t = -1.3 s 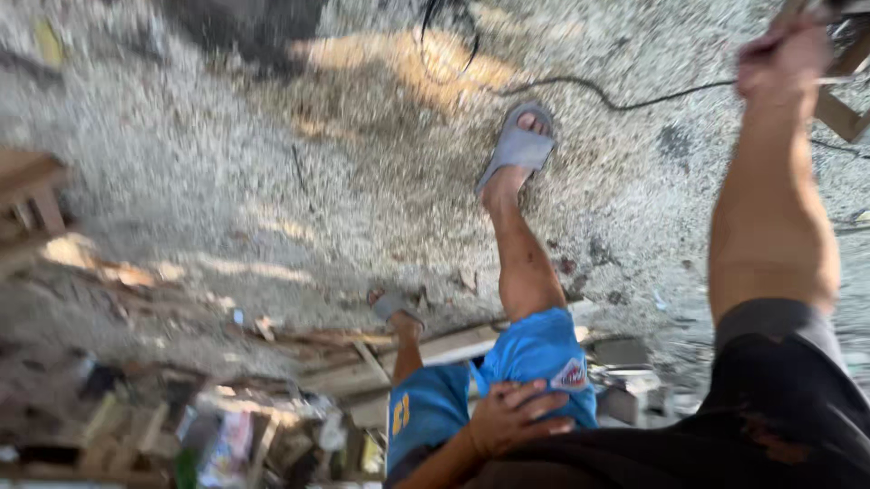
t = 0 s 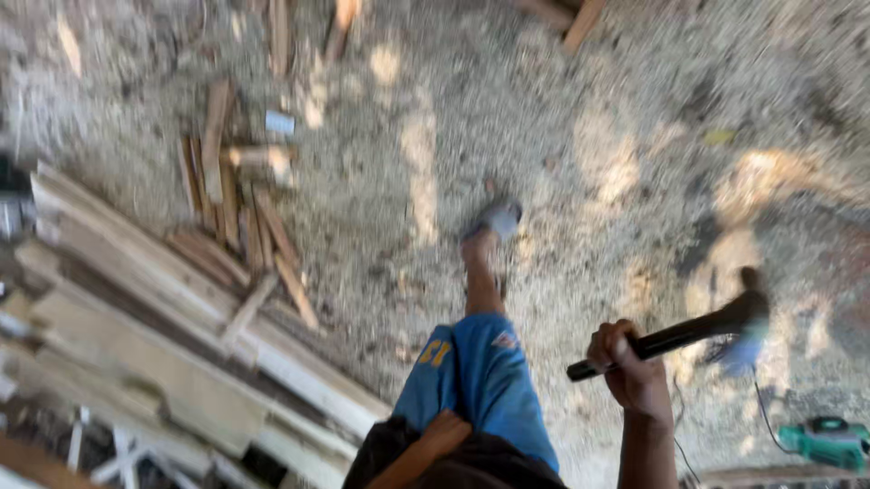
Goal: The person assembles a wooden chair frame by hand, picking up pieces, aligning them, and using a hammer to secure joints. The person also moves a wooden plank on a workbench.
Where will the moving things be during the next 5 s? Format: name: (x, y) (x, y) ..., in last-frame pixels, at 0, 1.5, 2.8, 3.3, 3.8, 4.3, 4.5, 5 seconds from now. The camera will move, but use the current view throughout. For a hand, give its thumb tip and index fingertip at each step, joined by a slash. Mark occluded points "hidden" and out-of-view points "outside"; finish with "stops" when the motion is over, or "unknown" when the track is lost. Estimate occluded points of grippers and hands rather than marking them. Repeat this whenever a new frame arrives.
claw hammer with black handle: (687, 334) outside (485, 297) (478, 248) (445, 257) (458, 235) (458, 231) (479, 267)
wooden chair side frame with three rungs: hidden outside (410, 154) (408, 141) (420, 82) (445, 99) (404, 41) (413, 97)
left hand: (480, 435)/(473, 437) outside (318, 125)/(321, 117) (310, 141)/(315, 158) (365, 156)/(384, 168) (372, 165)/(385, 183) (349, 211)/(343, 247) (235, 281)/(271, 283)
right hand: (621, 339)/(617, 348) outside (510, 312)/(525, 286) (504, 213)/(526, 194) (466, 172)/(476, 156) (424, 155)/(465, 148) (420, 160)/(465, 151) (463, 203)/(491, 197)

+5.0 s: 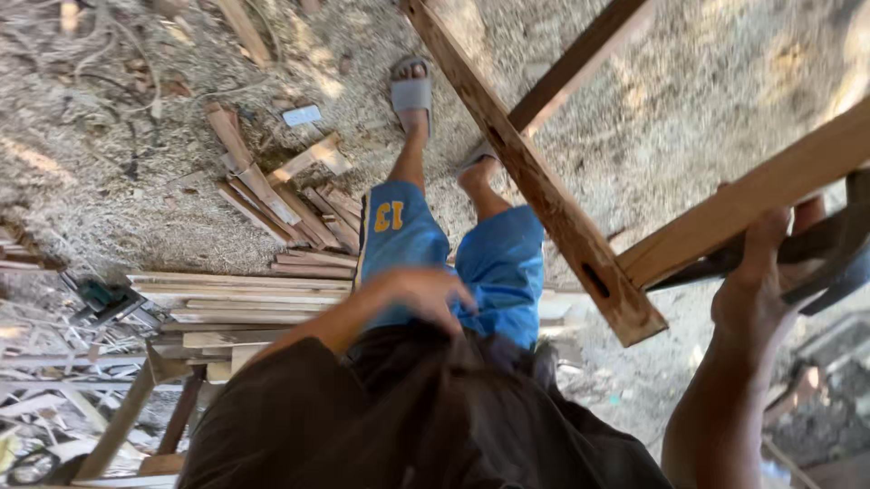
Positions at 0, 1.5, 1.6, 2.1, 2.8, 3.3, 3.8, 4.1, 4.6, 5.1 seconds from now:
claw hammer with black handle: (782, 250) (680, 66) (686, 64) (673, 134) (645, 175) stops
wooden chair side frame with three rungs: (578, 65) outside outside outside outside outside (569, 64) (500, 67) (516, 21) outside
left hand: (456, 334)/(471, 309) (560, 44)/(542, 29) (553, 47)/(540, 27) (463, 75)/(450, 46) (481, 103)/(468, 66) (482, 103)/(468, 76) (559, 95)/(554, 82) (463, 125)/(442, 112) (372, 121)/(330, 48) (239, 93)/(239, 33)
right hand: (773, 209)/(797, 176) (687, 36)/(683, 35) (689, 34)/(693, 33) (665, 105)/(667, 113) (623, 74)/(651, 72) (698, 33)/(713, 36) (778, 124)/(788, 89) (599, 147)/(574, 101) (582, 86)/(592, 67) (572, 90)/(581, 76)

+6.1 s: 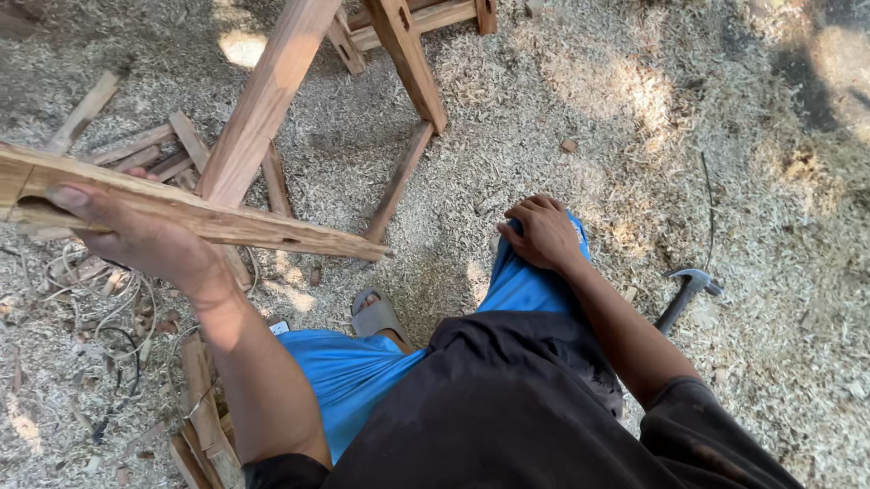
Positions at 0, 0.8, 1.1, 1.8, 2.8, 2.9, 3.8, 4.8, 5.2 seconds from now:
wooden chair side frame with three rungs: (279, 102) (297, 125) (293, 132) (291, 134) (295, 136) (295, 135) (294, 140) hidden hidden
left hand: (79, 215)/(50, 191) (167, 198)/(130, 171) (213, 181)/(117, 171) (206, 187)/(130, 171) (203, 192)/(115, 184) (204, 192)/(122, 181) (195, 199)/(119, 188) unknown

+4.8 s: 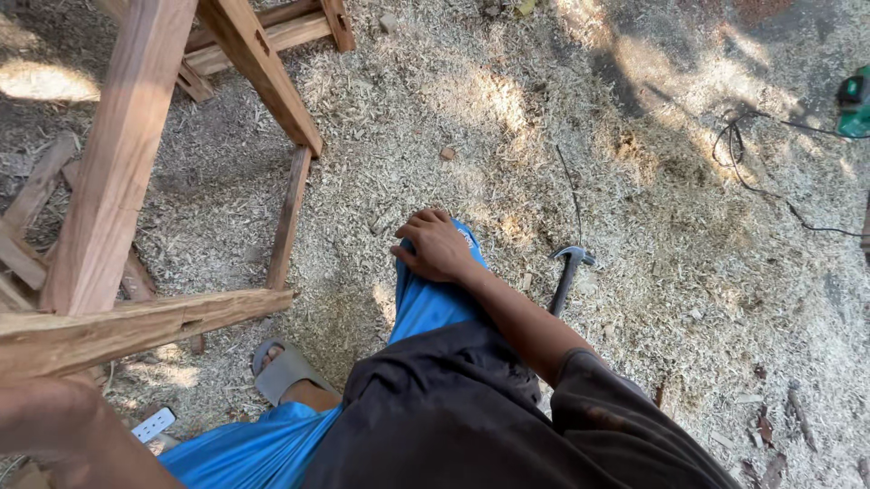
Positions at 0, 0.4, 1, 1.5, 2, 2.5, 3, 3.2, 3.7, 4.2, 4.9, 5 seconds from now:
wooden chair side frame with three rungs: hidden hidden (146, 170) (152, 173) (156, 173) (169, 179) (305, 108) (406, 116) (414, 137) (413, 118) (413, 76) (395, 14)
right hand: (391, 252)/(399, 238) (382, 256)/(388, 240) (382, 254)/(388, 239) (380, 255)/(386, 240) (381, 254)/(387, 239) (370, 247)/(368, 235) (538, 323)/(561, 119) (599, 245)/(680, 139) (543, 364)/(585, 250) (499, 295)/(530, 193) (531, 211)/(568, 114) (486, 63)/outside

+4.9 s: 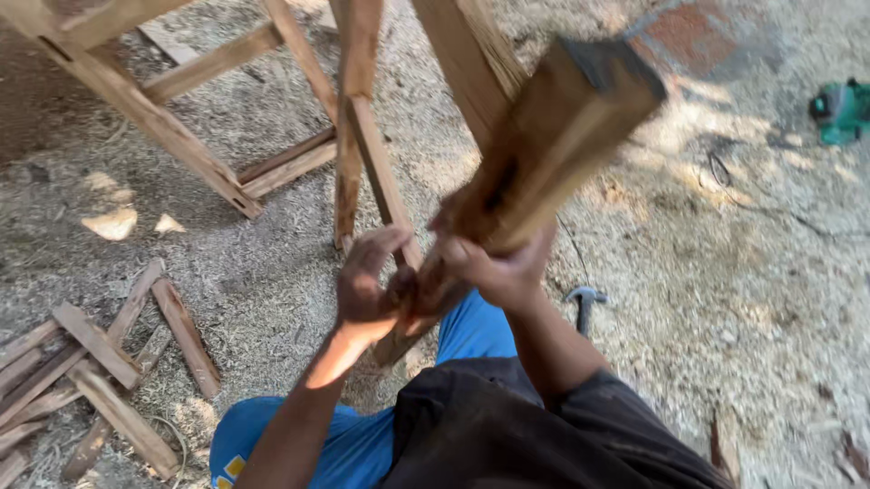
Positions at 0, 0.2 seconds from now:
wooden chair side frame with three rungs: (385, 183) (363, 159)
left hand: (414, 266)/(403, 233) (395, 251)/(387, 213)
right hand: (451, 246)/(469, 190) (414, 173)/(437, 123)

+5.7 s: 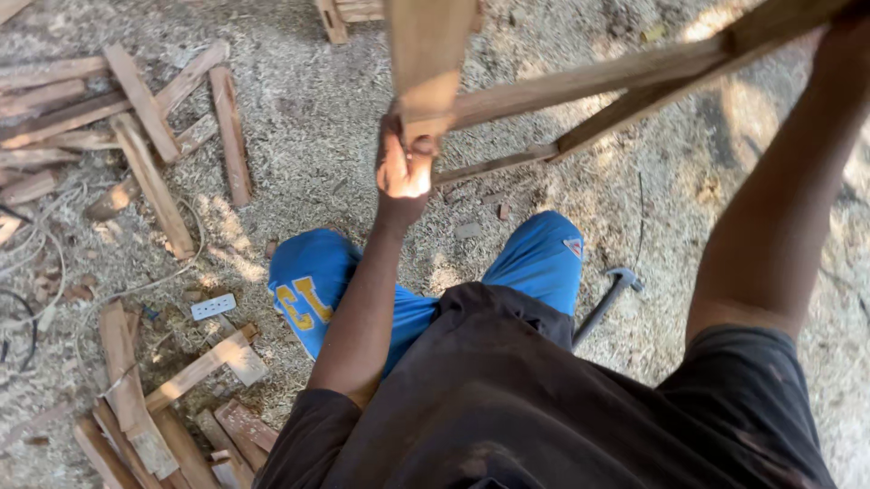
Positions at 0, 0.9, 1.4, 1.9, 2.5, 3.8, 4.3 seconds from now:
wooden chair side frame with three rungs: (585, 82) (472, 144) (462, 153) (458, 166) (458, 185) (449, 213) (449, 213)

